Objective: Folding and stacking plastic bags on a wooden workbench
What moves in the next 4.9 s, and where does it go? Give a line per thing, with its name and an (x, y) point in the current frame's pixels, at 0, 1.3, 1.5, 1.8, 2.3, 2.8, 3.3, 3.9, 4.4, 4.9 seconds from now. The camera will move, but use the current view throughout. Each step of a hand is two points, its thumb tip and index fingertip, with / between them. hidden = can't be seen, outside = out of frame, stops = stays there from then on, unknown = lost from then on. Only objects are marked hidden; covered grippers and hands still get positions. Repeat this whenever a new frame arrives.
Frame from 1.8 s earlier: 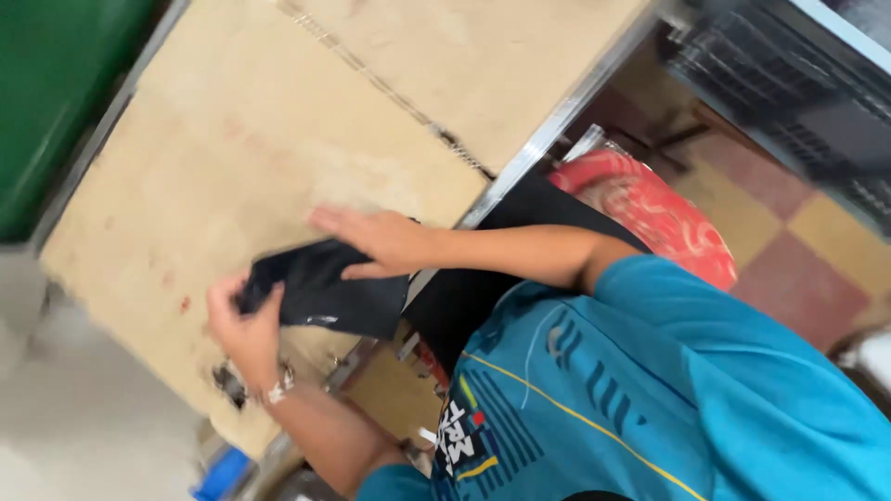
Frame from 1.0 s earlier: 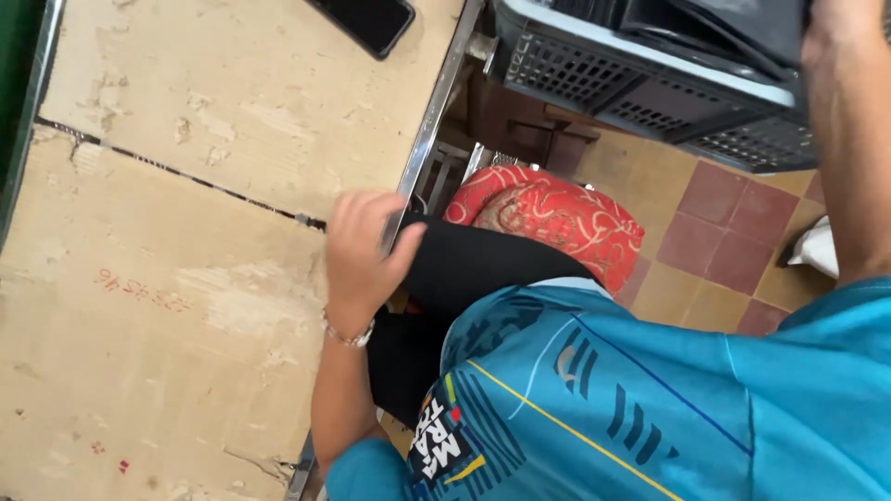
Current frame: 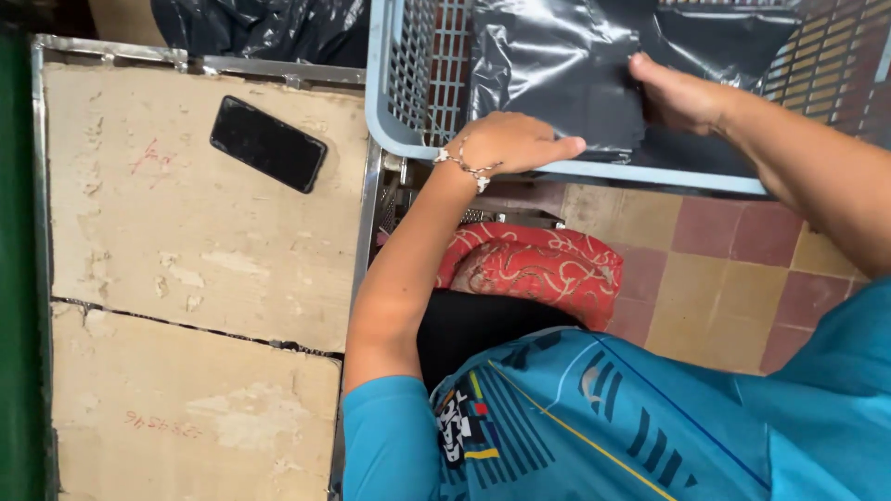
left hand: (584, 139)/(542, 164) (192, 371)/(188, 367) (125, 448)/(134, 438) outside/(78, 461) outside outside (270, 450)/(225, 475) outside outside outside
right hand: (635, 54)/(602, 73) (230, 350)/(243, 349) (148, 317)/(147, 327) (64, 303)/(89, 306) (135, 321)/(130, 331) (282, 438)/(260, 413) (288, 434)/(284, 425) (244, 462)/(206, 445) (218, 495)/(230, 484) (179, 445)/(184, 454)

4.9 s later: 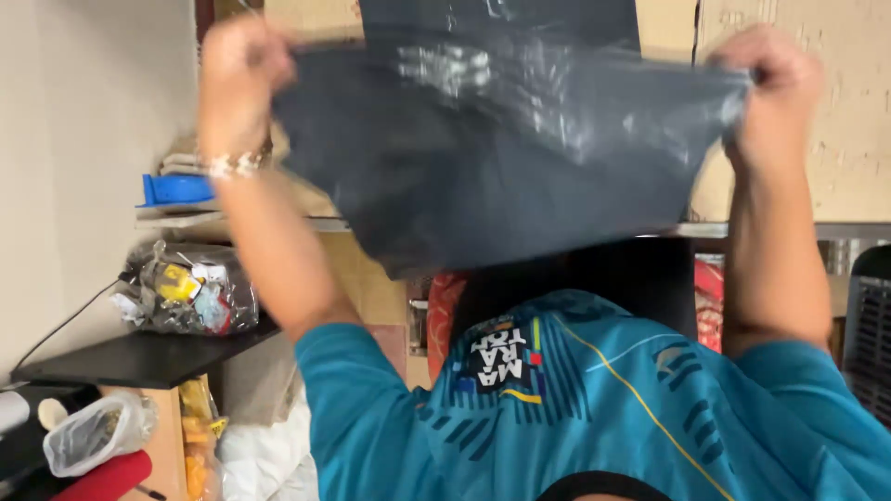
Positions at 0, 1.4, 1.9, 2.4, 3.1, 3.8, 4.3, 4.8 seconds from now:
dark gray plastic bag: (501, 146) (500, 52) (498, 108) (511, 107) (515, 127) (435, 139) (416, 119) (416, 119)
left hand: (287, 72)/(295, 52) outside (351, 67)/(348, 64) (518, 96)/(503, 44) (477, 231)/(453, 231) (392, 109)/(362, 86) outside outside

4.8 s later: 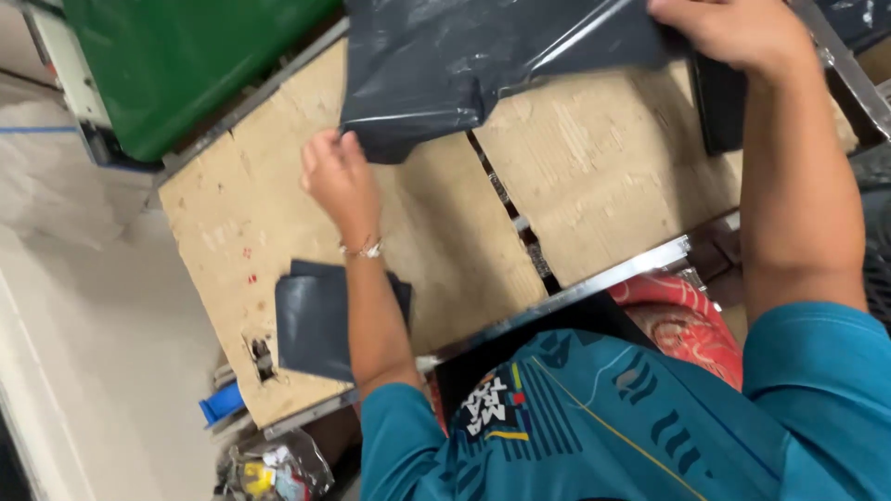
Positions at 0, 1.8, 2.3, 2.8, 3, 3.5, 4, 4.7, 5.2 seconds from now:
dark gray plastic bag: (494, 56) (527, 140) (498, 132) (511, 156) (533, 192) (539, 231) (600, 229) (638, 193) (496, 258)
left hand: (348, 136)/(343, 138) (368, 106)/(361, 113) (383, 106)/(367, 105) (379, 131)/(435, 119) (369, 174)/(402, 159) (463, 279)/(433, 267) (584, 301)/(569, 289) (575, 153)/(550, 153) (405, 340)/(363, 341)

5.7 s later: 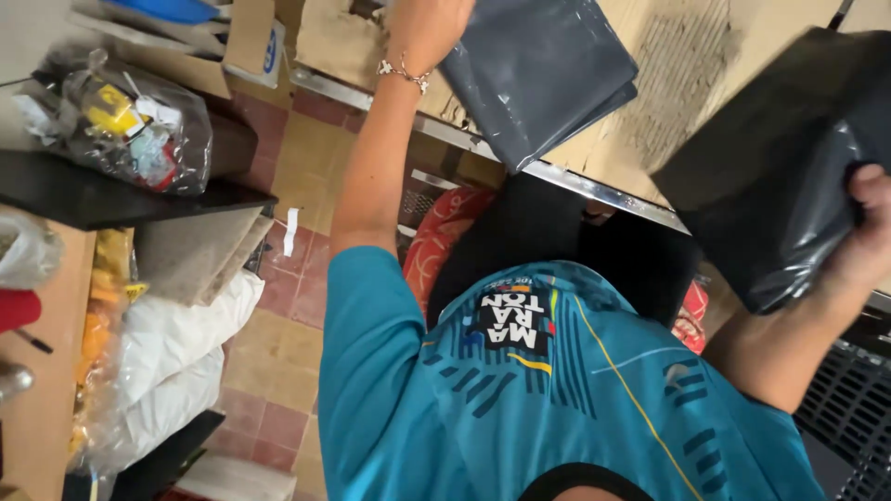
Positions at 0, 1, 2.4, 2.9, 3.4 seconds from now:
dark gray plastic bag: (787, 160) (551, 36) hidden (764, 470) (810, 434)
left hand: outside (532, 7)/outside (776, 154)/(804, 141) (766, 154)/(779, 144) (767, 161)/(783, 155)
right hand: (823, 161)/(857, 111) (485, 171)/(482, 119) unknown

